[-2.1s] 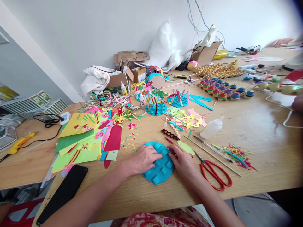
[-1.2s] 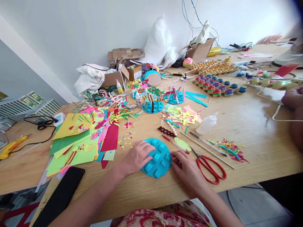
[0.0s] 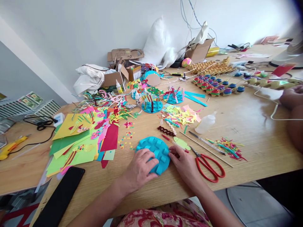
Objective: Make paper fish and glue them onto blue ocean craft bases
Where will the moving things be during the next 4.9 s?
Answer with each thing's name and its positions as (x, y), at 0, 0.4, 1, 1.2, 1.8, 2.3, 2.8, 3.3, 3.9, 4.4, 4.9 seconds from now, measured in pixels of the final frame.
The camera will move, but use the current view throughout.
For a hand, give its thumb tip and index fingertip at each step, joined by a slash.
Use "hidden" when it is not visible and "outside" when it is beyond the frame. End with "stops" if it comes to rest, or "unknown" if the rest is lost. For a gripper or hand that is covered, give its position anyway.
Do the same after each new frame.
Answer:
round blue paper base with wave loops: (153, 156) (153, 154) (154, 153) (155, 154) (152, 148) (148, 130) (146, 122) stops
left hand: (155, 175)/(158, 163) (159, 171)/(158, 168) (132, 150)/(135, 143) (134, 152)/(135, 142) (133, 146)/(136, 144) (126, 135)/(129, 131) (136, 130)/(136, 125) (138, 128)/(138, 124) (142, 132)/(141, 127) (148, 144)/(150, 141) (155, 160)/(161, 159)
right hand: (170, 153)/(168, 152) (169, 153)/(169, 151) (168, 152)/(170, 148) (168, 150)/(170, 146) (167, 147)/(168, 145) (157, 133)/(160, 134) (150, 127)/(155, 127) (152, 138)/(151, 135) (166, 133)/(166, 132) (174, 129)/(172, 130) (176, 131)/(175, 131)

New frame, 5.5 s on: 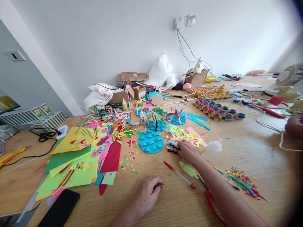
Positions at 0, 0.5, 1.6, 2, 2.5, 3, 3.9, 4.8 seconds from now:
light green paper fish: (189, 170) (189, 170) (161, 168) (158, 168) (153, 182) (149, 183) (148, 182) (150, 180)
red pen with translucent barrel: (179, 175) (179, 175) (179, 175) (179, 175) (179, 175) (179, 175) (173, 171) (188, 197)
left hand: (159, 187)/(166, 188) (158, 186)/(164, 186) (159, 170)/(159, 165) (153, 169)/(152, 166) (146, 185)/(149, 178) (142, 187)/(148, 175) (140, 180)/(146, 173) (135, 187)/(146, 182)
right hand: (182, 151)/(179, 149) (185, 153)/(183, 152) (165, 170)/(162, 166) (163, 171)/(162, 172) (166, 178)/(164, 180) (191, 191)/(188, 188) (178, 173)/(177, 175) (180, 182)/(174, 179)

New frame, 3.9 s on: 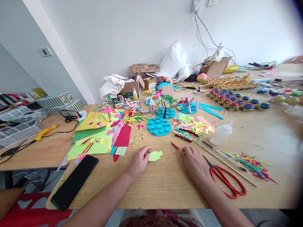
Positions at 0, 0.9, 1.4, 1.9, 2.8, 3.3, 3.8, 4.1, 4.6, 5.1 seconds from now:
red pen with translucent barrel: (179, 149) (187, 158) (182, 159) (176, 159) (170, 150) (162, 145) (161, 144) (160, 146) stops
left hand: (147, 154)/(153, 149) (143, 158)/(153, 155) (147, 160)/(156, 162) unknown
right hand: (183, 152)/(182, 154) (184, 150)/(178, 149) unknown

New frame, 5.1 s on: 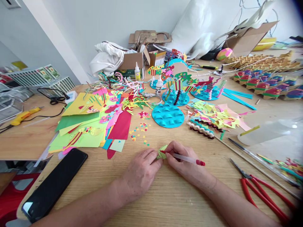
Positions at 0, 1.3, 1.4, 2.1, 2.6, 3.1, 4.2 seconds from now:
right hand: (168, 154)/(167, 155) (170, 155)/(170, 158) (170, 156)/(170, 158) (171, 155)/(171, 158) (171, 156)/(172, 160) stops

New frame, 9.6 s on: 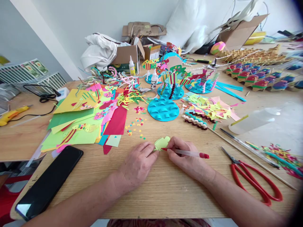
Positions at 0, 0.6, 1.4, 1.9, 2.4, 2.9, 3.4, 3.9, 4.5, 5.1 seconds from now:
right hand: (170, 149)/(171, 153) (172, 150)/(173, 153) (169, 149)/(170, 152) (169, 149)/(170, 152) (170, 148)/(170, 150) (167, 148)/(167, 151) (168, 148)/(168, 151) (168, 143)/(168, 143) (167, 144)/(166, 143) (166, 147)/(167, 150)

